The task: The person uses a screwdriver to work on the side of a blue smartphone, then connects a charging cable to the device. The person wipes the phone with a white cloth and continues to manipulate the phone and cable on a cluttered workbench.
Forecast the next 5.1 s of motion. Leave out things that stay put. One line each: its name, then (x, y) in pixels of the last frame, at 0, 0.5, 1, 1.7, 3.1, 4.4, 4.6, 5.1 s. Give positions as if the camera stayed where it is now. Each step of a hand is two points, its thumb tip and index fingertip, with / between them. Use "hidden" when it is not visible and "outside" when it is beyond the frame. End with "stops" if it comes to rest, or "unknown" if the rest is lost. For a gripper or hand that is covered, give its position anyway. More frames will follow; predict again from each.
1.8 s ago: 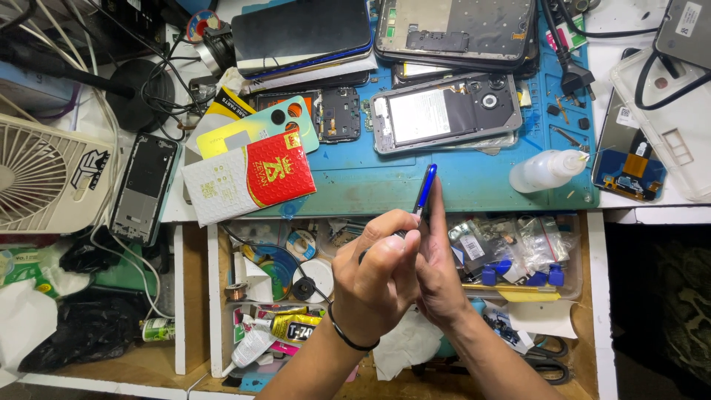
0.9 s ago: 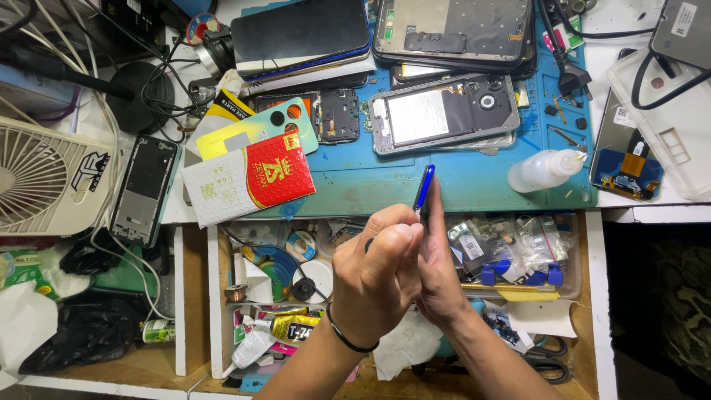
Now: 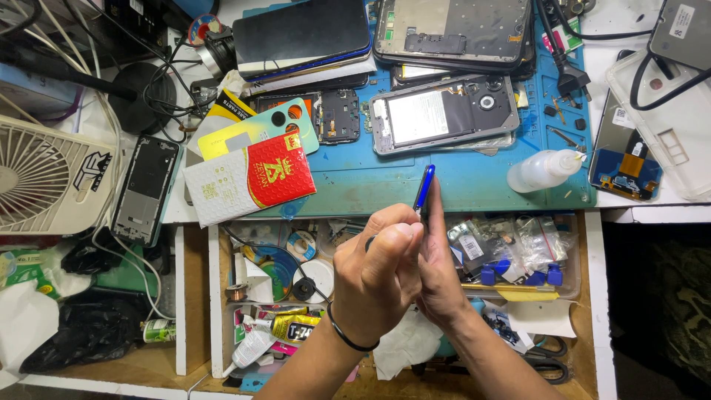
blue smartphone: (418, 217) (418, 217) (418, 218) (420, 242) (417, 213) (406, 212) stops
gray metal screwdriver: (373, 241) (374, 241) (375, 242) (253, 287) (334, 245) (334, 238) stops
black charging cable: (317, 291) (317, 291) (318, 294) (348, 355) (343, 340) (304, 242) stops
left hand: (417, 234)/(410, 234) (417, 233)/(410, 235) (420, 234)/(413, 237) (282, 291)/(272, 260) (337, 244)/(366, 260) (356, 227)/(357, 211) stops
right hand: (411, 247)/(432, 178) (412, 244)/(432, 178) (415, 236)/(433, 178) (437, 257)/(393, 220) (388, 220)/(436, 143) (384, 224)/(422, 148) stops

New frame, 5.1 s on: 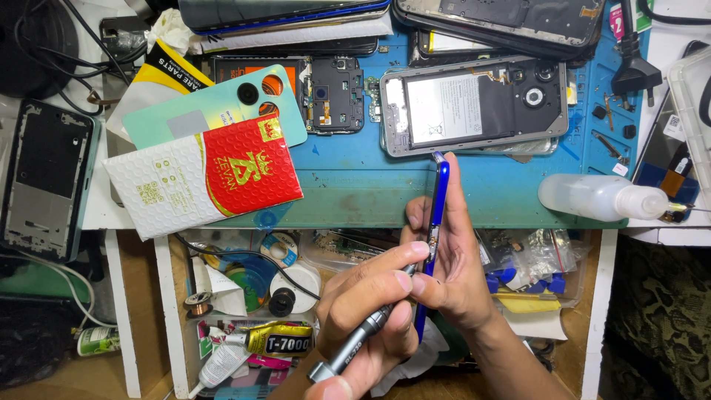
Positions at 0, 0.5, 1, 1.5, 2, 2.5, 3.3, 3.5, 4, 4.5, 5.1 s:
gray metal screwdriver: (367, 328) (364, 324) (363, 319) (362, 325) (363, 323) (379, 312) (429, 288) (428, 293) (423, 301) stops
black charging cable: (300, 288) (300, 288) (298, 289) (298, 287) (299, 287) (298, 289) (405, 374) (409, 373) (413, 370) stops
left hand: (397, 315)/(392, 287) (396, 312)/(391, 284) (398, 304)/(393, 279) (398, 310)/(390, 285) (398, 305)/(387, 287) (415, 292)/(413, 266) (439, 298)/(427, 306) (441, 301)/(421, 319) (442, 305)/(421, 326) stops
right hand: (411, 278)/(451, 160) (408, 277)/(449, 161) (407, 278)/(448, 162) (410, 281)/(447, 162) (407, 279)/(447, 163) (419, 291)/(449, 161) (415, 284)/(437, 167) (428, 288)/(437, 164) (434, 289)/(439, 166) stops

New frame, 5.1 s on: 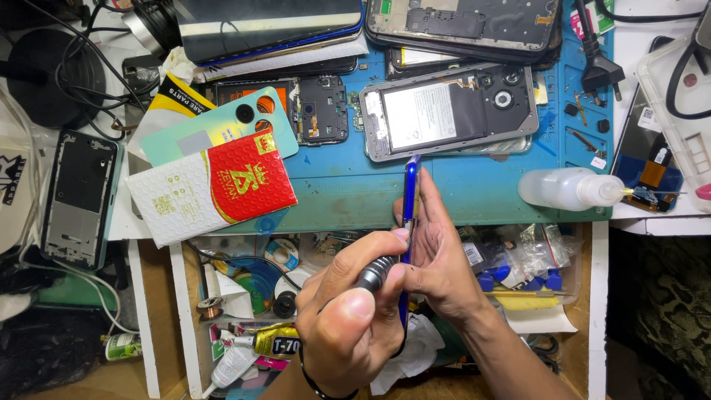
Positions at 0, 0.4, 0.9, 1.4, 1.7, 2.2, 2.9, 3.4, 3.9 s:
gray metal screwdriver: (374, 273) (376, 269) (352, 303) (361, 289) (362, 286) (365, 282) stops
black charging cable: (396, 354) (394, 356) (389, 359) (387, 358) stops
left hand: (395, 279)/(361, 290) (395, 278)/(356, 286) (379, 297)/(323, 326) (387, 290)/(337, 322) (387, 286)/(334, 321) (388, 284)/(344, 303) stops
right hand: (406, 274)/(418, 168) (402, 270)/(417, 167) (388, 264)/(418, 166) (392, 265)/(416, 166) stops

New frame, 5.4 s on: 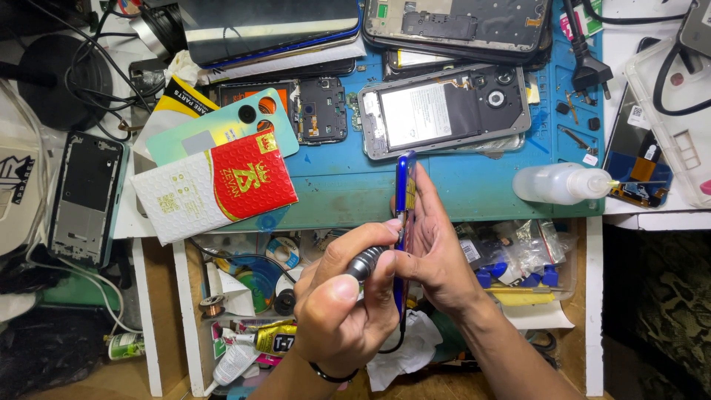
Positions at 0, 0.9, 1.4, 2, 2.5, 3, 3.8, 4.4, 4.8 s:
blue smartphone: (402, 238) (411, 235) (419, 234) (419, 233) (417, 233) (414, 241) stops
gray metal screwdriver: (363, 264) (344, 314) (370, 284) (372, 276) (370, 273) (373, 288) (382, 298) (384, 291) (384, 284)
black charging cable: (382, 351) (397, 347) (296, 281) (298, 281) (298, 282) (295, 311) (299, 329) (375, 382) (375, 377)
left hand: (388, 267)/(346, 282) (383, 295)/(380, 261) (397, 278)/(393, 253) (397, 274)/(383, 260) (396, 270)/(370, 270) (399, 281)/(355, 306) (400, 285)/(370, 312) (405, 285)/(375, 308) (403, 281)/(374, 306)
right hand: (393, 259)/(412, 163) (397, 248)/(410, 160) (407, 245)/(405, 164) (408, 243)/(404, 165) (408, 243)/(408, 162) (409, 246)/(405, 164) (397, 260)/(402, 161) (403, 260)/(403, 160) (403, 260)/(405, 158)

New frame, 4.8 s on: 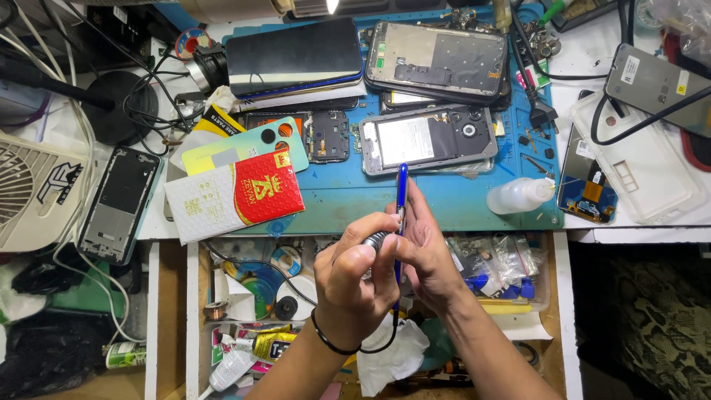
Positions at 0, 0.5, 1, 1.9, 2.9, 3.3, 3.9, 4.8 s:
blue smartphone: (400, 238) (399, 237) (402, 239) (416, 246) (425, 253) (427, 248) (432, 249) (386, 253)
gray metal screwdriver: (375, 241) (375, 242) (373, 241) (360, 268) (360, 268) (360, 268) (360, 268) hidden
black charging cable: (367, 351) (366, 350) (365, 350) (350, 365) (356, 374) (361, 372) stops
metal tweezers: hidden hidden hidden hidden hidden hidden (329, 252) (331, 279)
left hand: (391, 247)/(368, 261) (389, 246)/(366, 259) (397, 241)/(382, 253) (355, 276)/(351, 266) (371, 257)/(374, 259) (364, 268)/(373, 254) (330, 263)/(323, 249) (385, 302)/(361, 279)
right hand: (392, 241)/(397, 172) (391, 240)/(396, 171) (392, 240)/(398, 176) (441, 259)/(378, 185) (451, 259)/(387, 186) (462, 243)/(392, 200) (458, 257)/(395, 188) (371, 260)/(388, 188)

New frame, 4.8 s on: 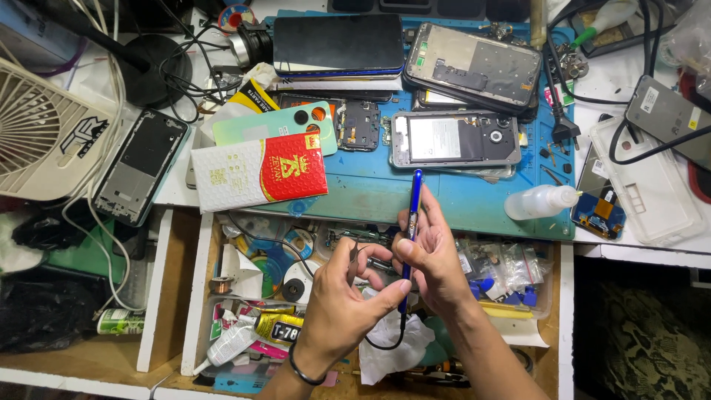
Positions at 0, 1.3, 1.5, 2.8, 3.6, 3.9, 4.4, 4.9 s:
blue smartphone: (410, 240) (416, 263) stops
black charging cable: (375, 347) (371, 369) (368, 373) (368, 362) stops
metal tweezers: (354, 258) (378, 265) (364, 271) (398, 251) stops
left hand: (406, 285)/(383, 261) (405, 300)/(375, 293) (383, 296)/(365, 289) (376, 255)/(391, 251) (377, 256)/(390, 249) (382, 259)/(391, 249) stops
right hand: (399, 242)/(414, 180) (422, 229)/(424, 211) (421, 231)/(423, 212) (431, 231)/(426, 210) stops

